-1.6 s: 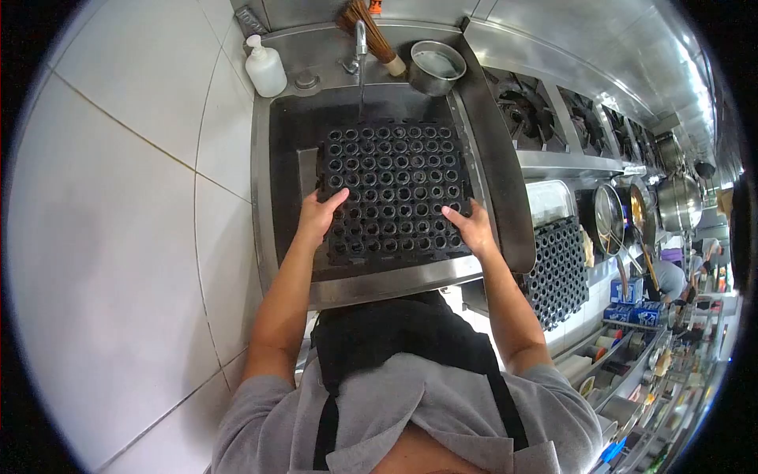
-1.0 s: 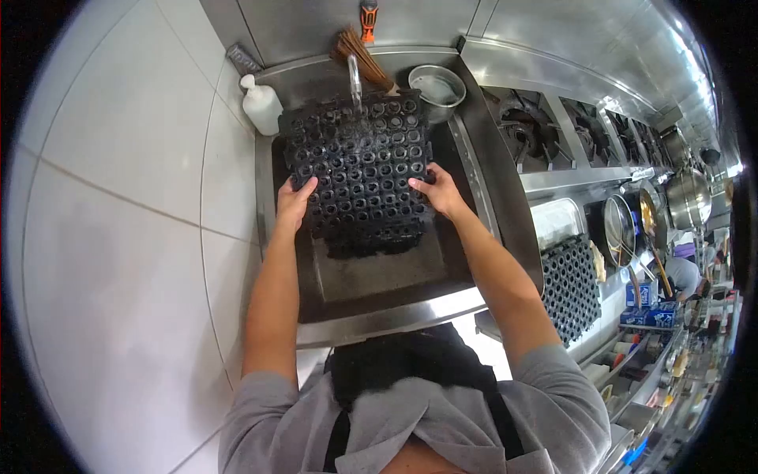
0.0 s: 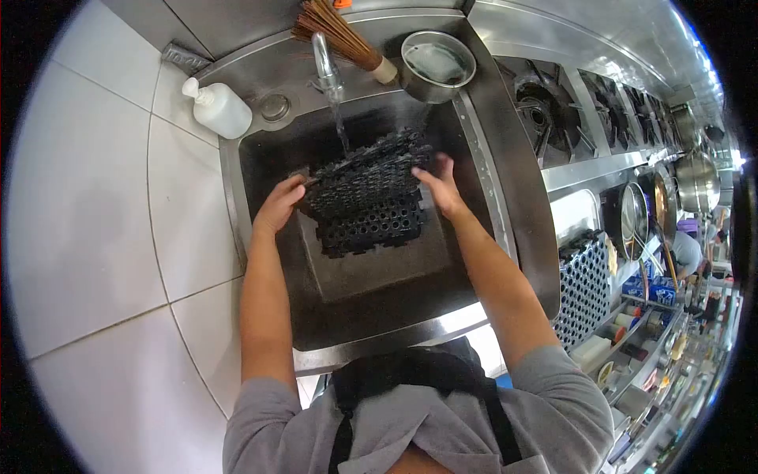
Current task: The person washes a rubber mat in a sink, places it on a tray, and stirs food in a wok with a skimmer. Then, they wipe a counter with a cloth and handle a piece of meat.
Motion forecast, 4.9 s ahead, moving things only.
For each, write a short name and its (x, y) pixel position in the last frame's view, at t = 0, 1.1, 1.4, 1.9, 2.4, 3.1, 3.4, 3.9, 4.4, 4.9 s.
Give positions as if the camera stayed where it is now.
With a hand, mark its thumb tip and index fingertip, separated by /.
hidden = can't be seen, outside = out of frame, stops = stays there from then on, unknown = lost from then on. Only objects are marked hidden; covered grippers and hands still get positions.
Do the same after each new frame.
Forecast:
black perforated rubber mat: (365, 175) (352, 149) (336, 154) (353, 155) (384, 142) (366, 164) (330, 181) (370, 181) (344, 183) (368, 166)
black perforated rubber mat: (367, 185) (382, 245) (379, 251) (381, 249) (382, 248) (383, 247) (383, 246) (383, 187) (351, 186) (370, 170)
left hand: (304, 183)/(311, 178) (350, 124)/(352, 102) (321, 125)/(327, 115) (335, 127)/(340, 119) (357, 126)/(361, 106) (377, 120)/(378, 100) (353, 149)/(343, 128) (382, 159)/(371, 154) (328, 171)/(335, 142) (354, 157)/(362, 139)
right hand: (415, 172)/(431, 155) (434, 262)/(427, 251) (435, 260)/(429, 251) (436, 261)/(428, 250) (437, 262)/(428, 250) (437, 262)/(429, 252) (437, 259)/(429, 250) (392, 194)/(398, 183) (346, 141)/(345, 121) (385, 144)/(380, 136)

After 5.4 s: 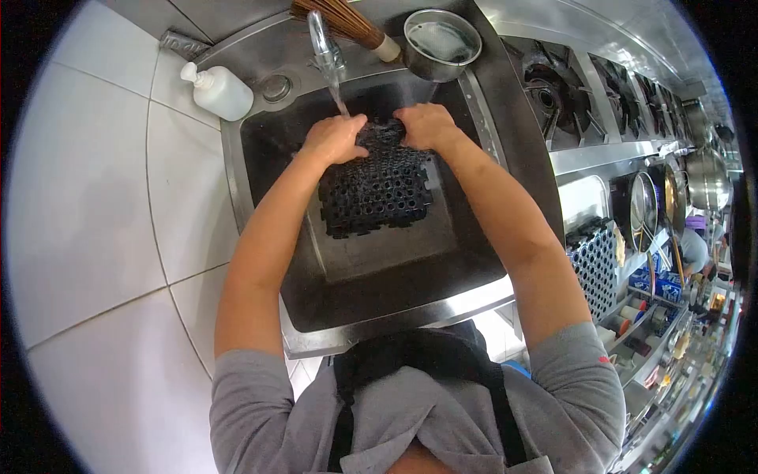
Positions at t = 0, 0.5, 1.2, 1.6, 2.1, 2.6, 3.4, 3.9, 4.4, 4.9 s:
black perforated rubber mat: (377, 150) (380, 180) (397, 281) (400, 198) (405, 234) (396, 227) (540, 213) (591, 287) (581, 282) (593, 278)
black perforated rubber mat: (377, 154) (381, 200) (399, 315) (403, 272) (406, 269) (399, 264) (577, 271) (603, 302) (591, 294) hidden
left hand: (367, 148)/(364, 124) (354, 193)/(359, 166) (364, 317)/(376, 305) (280, 255)/(281, 235) (346, 283)/(343, 269) (336, 289)/(329, 276) (517, 259)/(520, 223) (606, 269)/(601, 256) (616, 228)/(607, 210) (359, 62)/(367, 73)
right hand: (407, 138)/(400, 120) (413, 185)/(405, 164) (435, 316)/(426, 297) (480, 304)/(477, 271) (463, 275)/(486, 261) (473, 282)/(500, 255) (603, 317)/(608, 291) (602, 340)/(598, 336) (594, 334)/(601, 339) (492, 236)/(495, 230)

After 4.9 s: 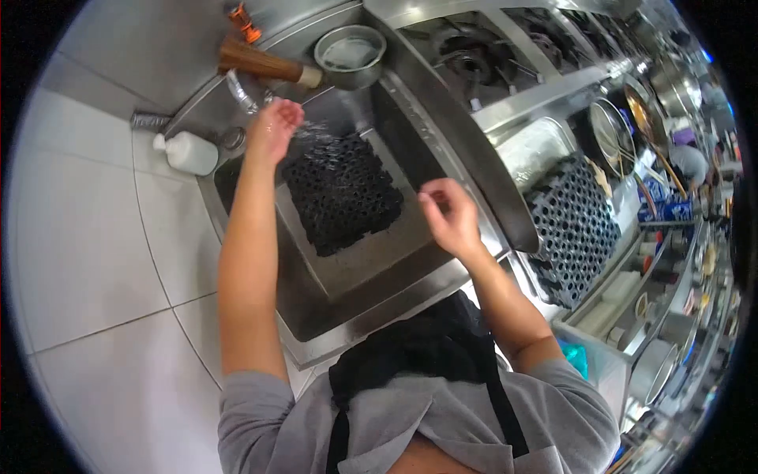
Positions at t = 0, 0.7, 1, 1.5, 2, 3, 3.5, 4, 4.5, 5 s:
black perforated rubber mat: (341, 193) (338, 188) (341, 192) (345, 203) (320, 166) (318, 172) (313, 185) (312, 181) (309, 190) (318, 191)
left hand: (278, 97)/(288, 103) (319, 207)/(296, 215) (316, 204)/(300, 218) (308, 203)/(300, 217) (303, 172)/(297, 157) (315, 164)/(308, 144) (289, 203)/(284, 186) (309, 193)/(293, 171) (285, 210)/(279, 192) (292, 212)/(283, 199)
right hand: (424, 197)/(427, 192) (371, 198)/(394, 175) (377, 204)/(398, 189) (381, 215)/(395, 212) (324, 137)/(327, 134) (342, 142)/(325, 126) (332, 164)/(326, 154) (334, 166)/(322, 160) (338, 174)/(324, 161) (354, 174)/(342, 154)

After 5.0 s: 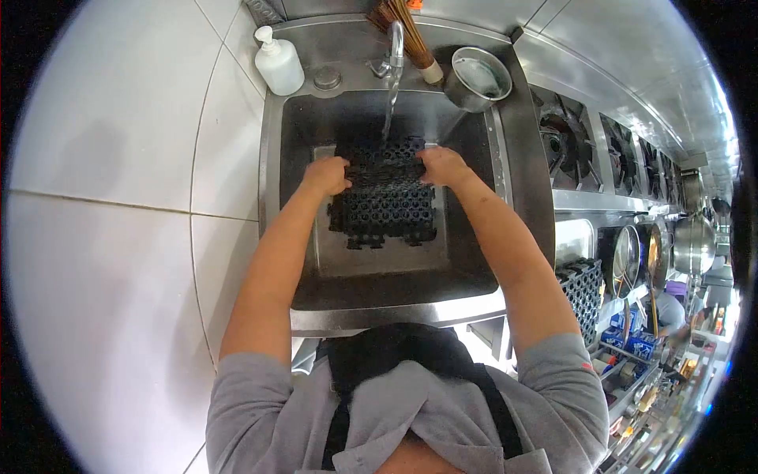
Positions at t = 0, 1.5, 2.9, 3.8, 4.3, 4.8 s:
black perforated rubber mat: (383, 175) (346, 139) (351, 142) (351, 145) stops
left hand: (349, 181)/(345, 163) (327, 133)/(322, 129) stops
right hand: (424, 180)/(422, 156) (373, 152)/(380, 142) (377, 153)/(380, 148) (379, 148)/(381, 141) (379, 153)/(381, 143) (404, 144)/(409, 141)

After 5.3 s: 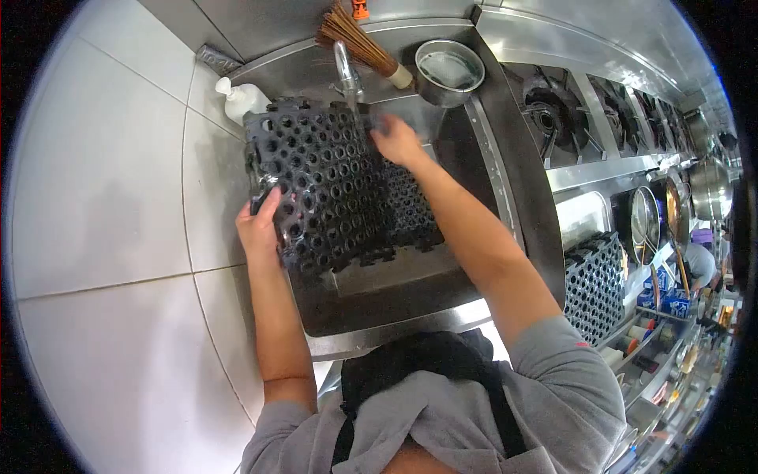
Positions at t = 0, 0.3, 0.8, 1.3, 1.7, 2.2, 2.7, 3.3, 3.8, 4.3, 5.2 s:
black perforated rubber mat: (317, 185) (347, 195) (380, 204) (382, 308) (406, 221) (406, 246) (403, 242) (520, 247) (614, 316) (593, 304) (588, 302)
left hand: (277, 188)/(276, 186) (274, 216)/(277, 210) (307, 231)/(320, 233) (304, 301)/(290, 298) (333, 269)/(337, 255) (353, 283)/(339, 256) (351, 271)/(340, 252) (461, 265)/(455, 236) (611, 292)/(610, 275) (591, 280)/(580, 252) (379, 124)/(382, 129)
right hand: (370, 131)/(384, 116) (403, 156)/(407, 159) (428, 204)/(427, 165) (418, 322)/(401, 306) (464, 240)/(460, 205) (474, 249)/(475, 223) (465, 244)/(466, 217) (604, 286)/(609, 255) (627, 350)/(627, 343) (611, 335)/(609, 335) (596, 349)/(589, 336)

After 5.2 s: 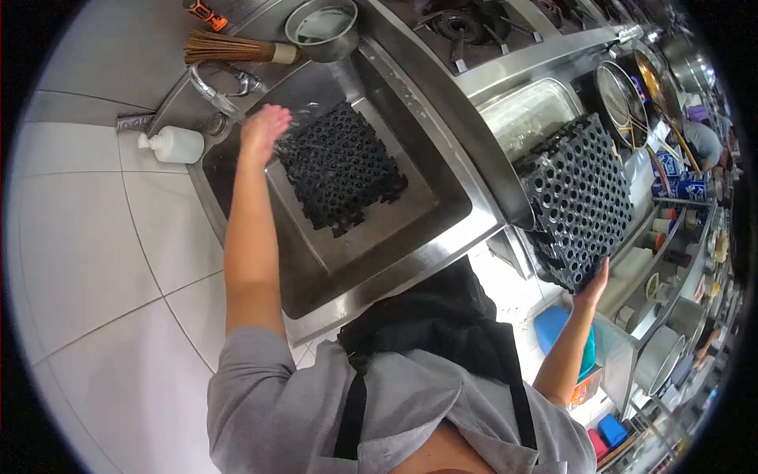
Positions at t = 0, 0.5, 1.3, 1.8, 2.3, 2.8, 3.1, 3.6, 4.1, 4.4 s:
black perforated rubber mat: (577, 204) (564, 178) stops
black perforated rubber mat: (340, 166) (344, 165) (340, 163) (334, 150) (301, 162) (309, 155) (326, 132) (306, 143) (314, 147) (320, 127)
left hand: (272, 106)/(281, 108) (327, 196)/(324, 212) (320, 187)/(302, 204) (317, 158)/(304, 143) (276, 183)/(265, 167) (276, 168)/(268, 156) (296, 135)/(297, 125) (277, 158)/(280, 147) (289, 161)/(279, 159) (296, 139)/(287, 124)
right hand: (605, 257)/(594, 243) (606, 214)/(631, 205) (513, 213)/(536, 187) (514, 210)/(534, 180) (295, 151)/(280, 132) (310, 138)/(302, 124) (344, 113)/(336, 96) (306, 142)/(278, 124) (314, 155)/(293, 133) (339, 119)/(315, 86)

